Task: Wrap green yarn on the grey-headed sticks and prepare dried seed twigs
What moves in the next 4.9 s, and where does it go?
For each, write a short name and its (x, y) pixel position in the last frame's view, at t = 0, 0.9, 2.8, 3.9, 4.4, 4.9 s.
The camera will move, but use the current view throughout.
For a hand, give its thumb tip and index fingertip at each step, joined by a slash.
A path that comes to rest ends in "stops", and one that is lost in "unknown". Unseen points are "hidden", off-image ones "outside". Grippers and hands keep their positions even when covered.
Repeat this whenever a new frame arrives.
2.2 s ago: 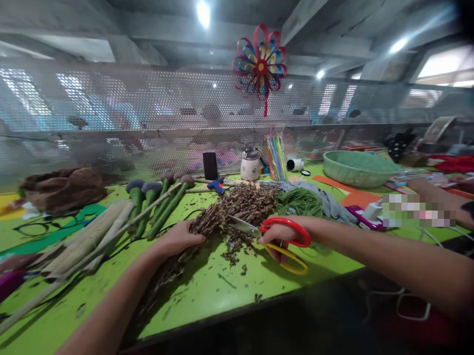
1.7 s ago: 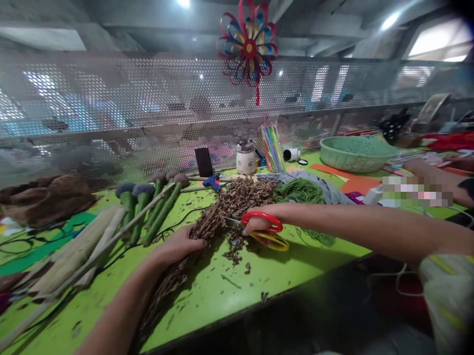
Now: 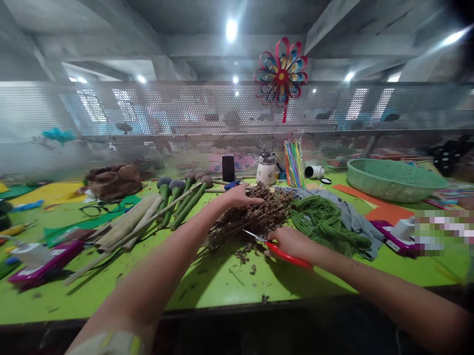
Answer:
bundle of dried seed twigs: (238, 215) (248, 217) (245, 209) stops
left hand: (262, 202)/(250, 185) (217, 240)/(218, 223) (223, 236)/(218, 216) (233, 233)/(231, 242) (232, 230)/(227, 240) (232, 228)/(229, 237)
right hand: (266, 253)/(271, 249) (267, 253)/(272, 251) (246, 221)/(249, 226) (246, 220)/(250, 230) (240, 230)/(242, 228) (246, 223)/(247, 226)

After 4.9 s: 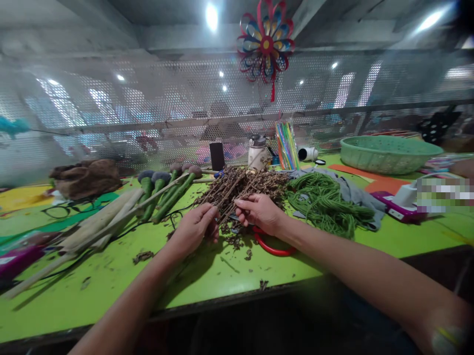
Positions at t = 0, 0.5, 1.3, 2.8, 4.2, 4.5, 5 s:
left hand: (219, 209)/(217, 221) (215, 209)/(214, 215) (200, 199)/(202, 202) unknown
right hand: (235, 203)/(238, 207) (239, 201)/(244, 206) (244, 200)/(247, 203) (246, 198)/(249, 201) (225, 219)/(224, 219) (226, 213)/(230, 219) (225, 199)/(230, 205)

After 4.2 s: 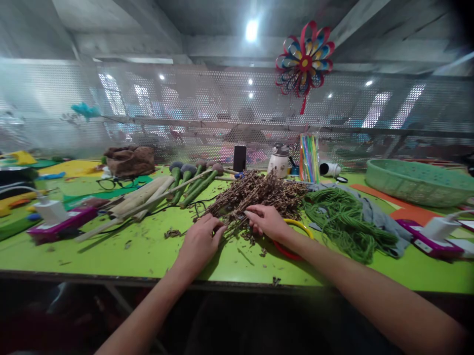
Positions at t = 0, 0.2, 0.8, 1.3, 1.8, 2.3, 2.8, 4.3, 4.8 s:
bundle of dried seed twigs: (254, 197) (254, 197) (254, 197) (254, 197) (254, 197) (254, 197) (257, 198) (265, 194) (270, 193)
left hand: (224, 226)/(223, 230) (223, 224)/(222, 230) (219, 222)/(220, 227) (218, 222)/(218, 228) (203, 207)/(202, 208) (238, 211)/(226, 203) (238, 203)/(225, 210) (250, 220)/(246, 223) (244, 220)/(239, 228)
right hand: (247, 214)/(245, 214) (248, 208)/(250, 215) (249, 196)/(253, 202) (247, 202)/(254, 206) (248, 202)/(251, 207) (253, 206)/(250, 203) (257, 213)/(263, 221) (254, 205)/(259, 208) (260, 195)/(263, 198)

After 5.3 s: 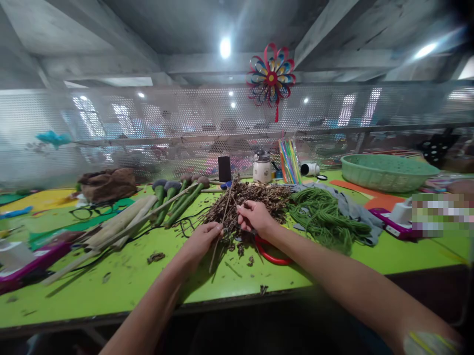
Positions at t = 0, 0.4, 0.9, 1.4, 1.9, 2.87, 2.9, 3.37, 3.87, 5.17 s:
single dried twig: hidden (236, 213) (240, 215) (235, 222) (231, 224) (235, 228) (234, 228) (231, 232) (224, 244) hidden
left hand: (228, 227)/(222, 239) (227, 229)/(221, 241) (226, 238)/(220, 248) (216, 251)/(210, 260) (212, 255)/(207, 265) (215, 267)/(210, 278) (214, 268)/(210, 278) (208, 270)/(207, 279) (202, 286)/(196, 298) unknown
right hand: (237, 205)/(242, 211) (246, 197)/(247, 195) (253, 187)/(253, 193) (250, 191)/(255, 203) (247, 202)/(253, 208) (254, 189)/(258, 201) (254, 189)/(258, 201) (249, 196)/(252, 203) (246, 199)/(246, 202) (246, 206)/(245, 199)

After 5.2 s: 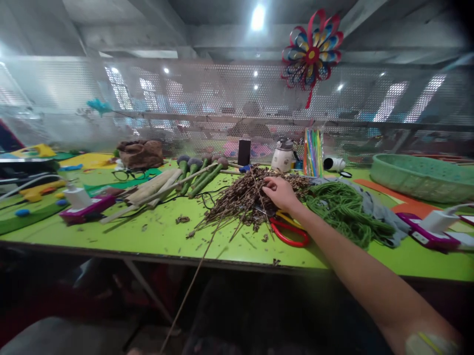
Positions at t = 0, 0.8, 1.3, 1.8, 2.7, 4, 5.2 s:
bundle of dried seed twigs: (249, 194) (249, 194) (249, 194) (251, 193) (254, 191) (262, 185) (266, 188)
right hand: (264, 189)/(263, 182) (259, 195)/(260, 206) (251, 197)/(255, 207) (246, 202)/(251, 206) (249, 203)/(243, 203) (253, 183)/(252, 193) (267, 180)/(264, 186)

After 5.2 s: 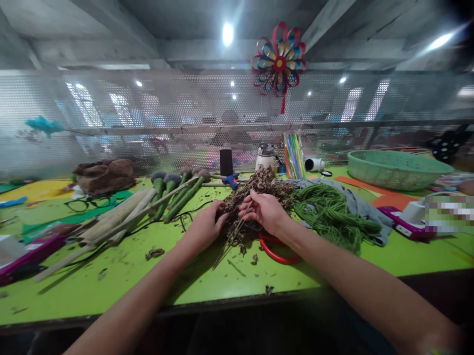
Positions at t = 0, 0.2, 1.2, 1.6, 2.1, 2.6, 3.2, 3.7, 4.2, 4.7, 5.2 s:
single dried twig: hidden hidden hidden (235, 206) (244, 209) (239, 220) (237, 227) (238, 228) (235, 230) stops
left hand: (227, 214)/(226, 208) (222, 208)/(221, 200) (245, 217)/(246, 229) (235, 220)/(235, 230) (239, 224)/(240, 231) (227, 252)/(226, 260) (224, 258)/(232, 273) (233, 261)/(233, 275) (221, 268)/(221, 268) (226, 263)/(226, 275) (225, 263)/(227, 277)
right hand: (251, 192)/(247, 200) (254, 188)/(248, 197) (246, 192)/(250, 201) (240, 203)/(247, 214) (242, 198)/(245, 206) (247, 192)/(252, 198) (249, 196)/(252, 199) (245, 198)/(253, 202) (243, 202)/(251, 208) (241, 201)/(248, 205) (244, 195)/(248, 200)

